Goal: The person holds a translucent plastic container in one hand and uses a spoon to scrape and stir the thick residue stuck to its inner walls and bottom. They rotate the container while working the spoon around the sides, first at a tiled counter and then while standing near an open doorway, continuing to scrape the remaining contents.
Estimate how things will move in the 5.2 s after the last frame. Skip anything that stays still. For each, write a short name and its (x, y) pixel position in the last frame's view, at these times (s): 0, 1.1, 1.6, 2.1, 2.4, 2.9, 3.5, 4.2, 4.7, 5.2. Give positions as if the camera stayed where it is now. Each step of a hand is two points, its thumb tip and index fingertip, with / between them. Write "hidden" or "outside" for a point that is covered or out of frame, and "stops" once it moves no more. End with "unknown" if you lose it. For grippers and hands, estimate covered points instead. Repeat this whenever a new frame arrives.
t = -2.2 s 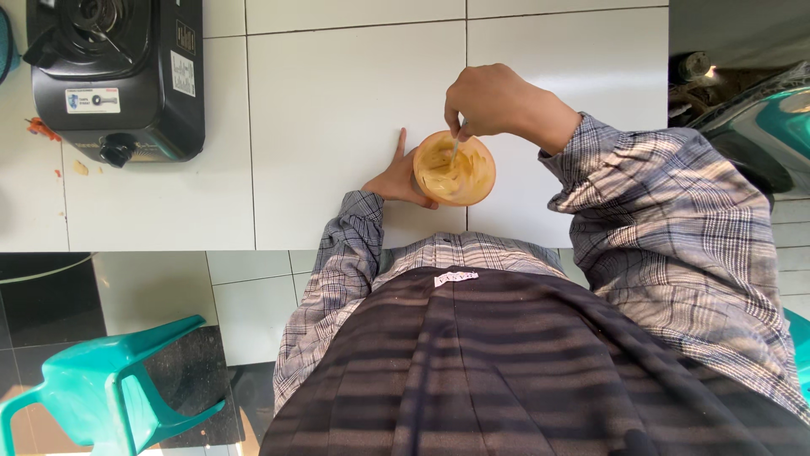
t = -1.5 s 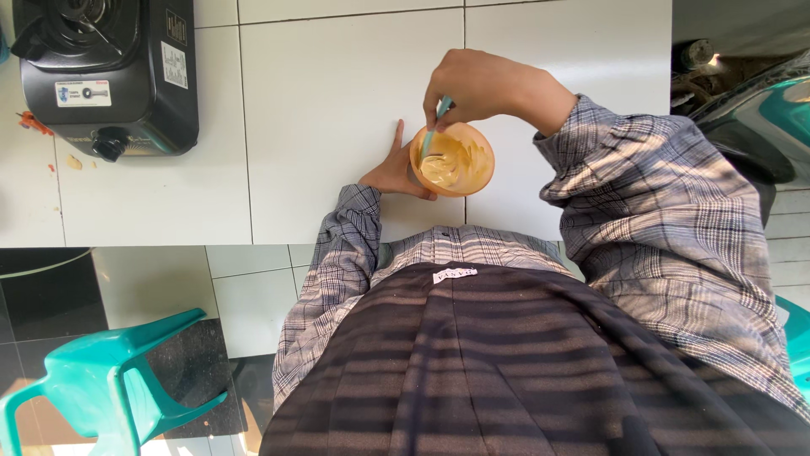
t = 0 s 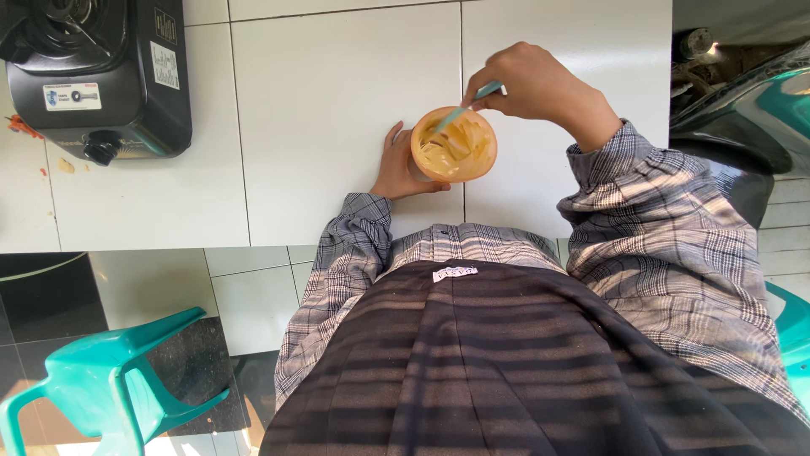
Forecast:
light blue spoon: (461, 109) (492, 115) (495, 113) (505, 143) (482, 176) (472, 159) (477, 153) (473, 147) (471, 128) (462, 151)
left hand: (449, 191)/(435, 131) (456, 190)/(437, 124) (458, 193)/(441, 119) (458, 185)/(443, 125) (453, 177)/(432, 124) (449, 178)/(417, 119) (453, 174)/(417, 117) (454, 175)/(417, 115) stops
right hand: (479, 108)/(471, 101) (507, 116)/(499, 107) (508, 115)/(500, 105) (521, 147)/(517, 139) (497, 184)/(494, 176) (493, 165)/(478, 154) (492, 159)/(480, 144) (492, 153)/(475, 140) (494, 141)/(477, 126) (473, 159)/(464, 148)

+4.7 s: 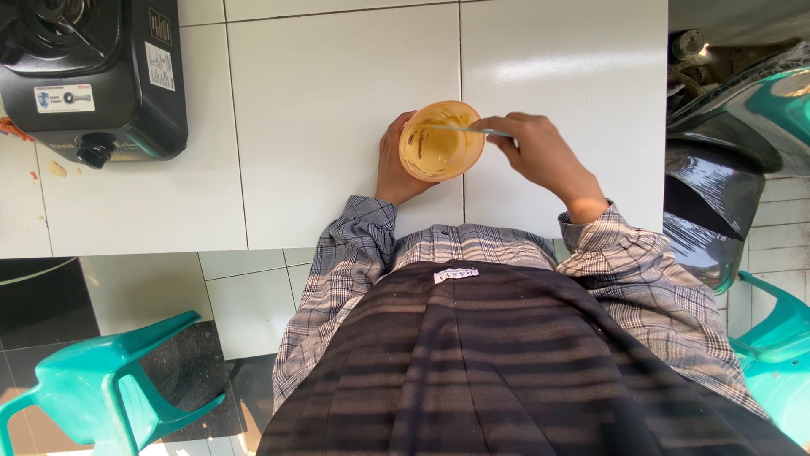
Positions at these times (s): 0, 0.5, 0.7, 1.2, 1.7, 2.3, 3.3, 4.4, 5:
light blue spoon: (468, 129) (460, 152) (477, 137) (469, 128) (470, 126) (460, 151) (480, 147) (461, 132) (478, 136)
right hand: (491, 142)/(475, 127) (471, 160)/(461, 149) (489, 144)/(479, 135) (482, 134)/(474, 122) (480, 136)/(472, 122) (471, 156)/(463, 143) (491, 156)/(483, 144) (482, 144)/(471, 131) (496, 144)/(484, 132)

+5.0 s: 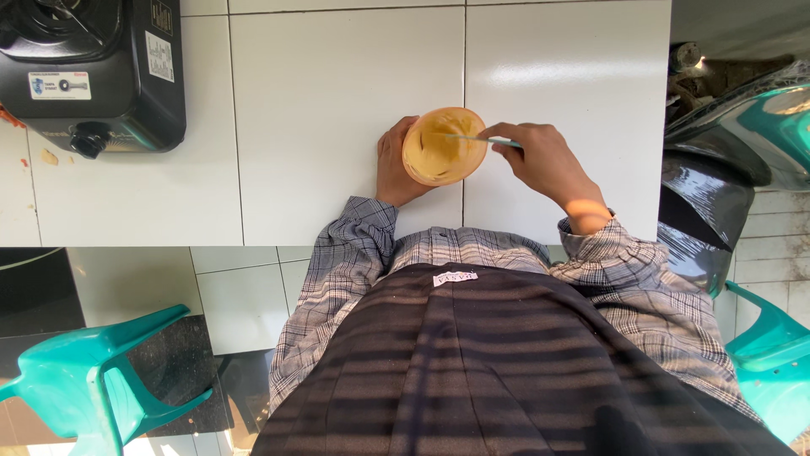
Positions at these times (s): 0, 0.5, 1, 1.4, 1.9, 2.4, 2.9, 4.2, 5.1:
translucent orange plastic container: (444, 146) (448, 151) (448, 160) (439, 150) (441, 169) (440, 165) (442, 162) (450, 161) (453, 162)
light blue spoon: (478, 139) (469, 120) (481, 177) (468, 144) (417, 133) (417, 127) (437, 130) (472, 131) (498, 137)
left hand: (448, 176)/(414, 119) (439, 187)/(426, 121) (443, 176)/(421, 134) (435, 191)/(420, 126) (421, 206)/(435, 141) (422, 200)/(431, 128) (422, 201)/(435, 135) (431, 201)/(435, 138) (443, 198)/(437, 132)
right hand: (496, 148)/(484, 136) (490, 122)/(477, 114) (494, 180)/(483, 176) (483, 156)/(474, 143) (427, 136)/(422, 128) (424, 128)/(419, 121) (445, 117)/(443, 114) (480, 125)/(477, 118) (508, 146)/(501, 134)

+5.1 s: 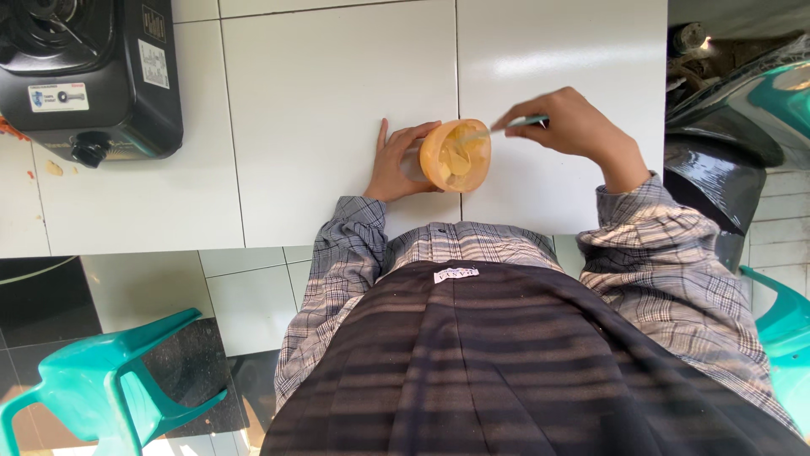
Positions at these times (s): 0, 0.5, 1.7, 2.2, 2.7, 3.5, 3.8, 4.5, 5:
translucent orange plastic container: (453, 156) (449, 156) (444, 143) (445, 144) (443, 141) (446, 143) (445, 142) (443, 145) (442, 152)
light blue spoon: (496, 129) (488, 129) (472, 149) (473, 134) (473, 147) (452, 129) (455, 137) (451, 113) (467, 167)
left hand: (444, 193)/(435, 126) (441, 183)/(429, 128) (455, 179)/(413, 115) (454, 180)/(418, 114) (454, 177)/(415, 111) (454, 184)/(424, 115) (453, 183)/(424, 114) (452, 169)/(417, 116) (454, 171)/(419, 128)
right hand: (507, 137)/(500, 125) (517, 132)/(497, 120) (485, 154)/(478, 143) (489, 143)/(477, 130) (475, 156)/(468, 143) (472, 138)/(458, 128) (473, 142)/(459, 133) (466, 114)/(458, 105) (482, 172)/(475, 169)

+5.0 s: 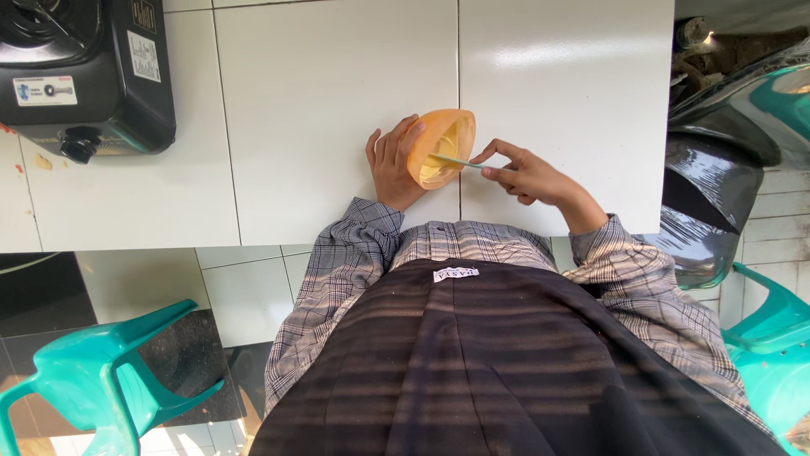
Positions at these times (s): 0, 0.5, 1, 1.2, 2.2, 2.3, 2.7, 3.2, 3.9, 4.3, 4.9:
light blue spoon: (466, 163) (483, 118) (491, 128) (478, 157) (429, 157) (419, 133) (473, 124) (463, 112) (448, 104) (497, 151) (473, 162)
left hand: (453, 167)/(418, 124) (452, 169)/(416, 117) (455, 163)/(426, 116) (458, 166)/(418, 117) (448, 191)/(439, 125) (447, 189)/(436, 127) (452, 189)/(435, 117) stops
right hand: (481, 169)/(473, 165) (494, 127)/(484, 113) (502, 133)/(493, 122) (493, 163)/(486, 154) (445, 155)/(432, 154) (430, 137)/(420, 129) (481, 125)/(474, 112) (472, 107)/(470, 97) (462, 97)/(460, 88) (507, 149)/(507, 142) (485, 170)/(480, 158)

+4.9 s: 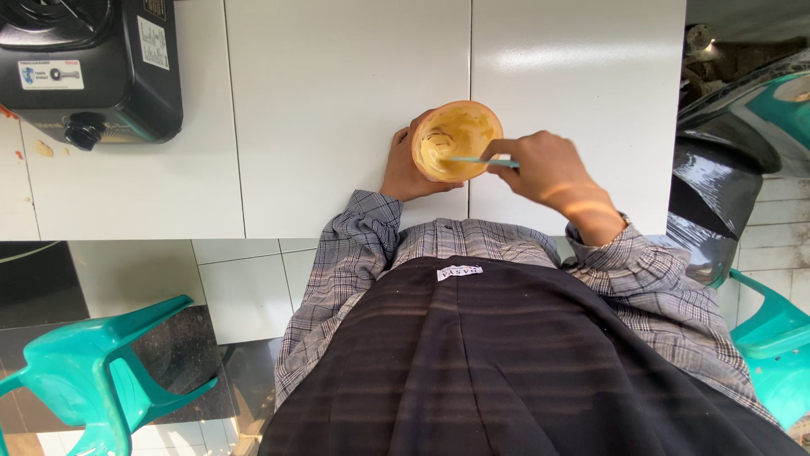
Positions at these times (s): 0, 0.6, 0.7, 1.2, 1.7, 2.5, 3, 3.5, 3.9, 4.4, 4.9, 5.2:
translucent orange plastic container: (457, 142) (457, 139) (455, 139) (454, 138) (452, 146) (438, 141) (413, 125) (399, 157) (334, 225) (309, 284) (307, 365) (312, 394)
light blue spoon: (478, 161) (475, 163) (471, 148) (475, 141) (470, 149) (474, 111) (445, 151) (420, 185) (363, 266) (317, 325) (323, 375) (327, 407)
left hand: (460, 189)/(439, 114) (460, 186)/(440, 114) (459, 187)/(440, 113) (458, 186)/(438, 113) (449, 194)/(432, 114) (388, 115)/(419, 100) (350, 100)/(391, 85) (347, 151)/(382, 125) (283, 253)/(301, 205) (292, 322)/(279, 293) (303, 411)/(280, 382) (328, 438)/(295, 414)
right hand: (491, 170)/(486, 157) (484, 169)/(480, 159) (492, 157)/(488, 147) (488, 148)/(479, 140) (491, 156)/(479, 145) (489, 123)/(484, 107) (458, 160)/(455, 144) (429, 200)/(415, 183) (379, 268)/(360, 275) (328, 323)/(309, 338) (326, 372)/(327, 378) (335, 404)/(341, 399)

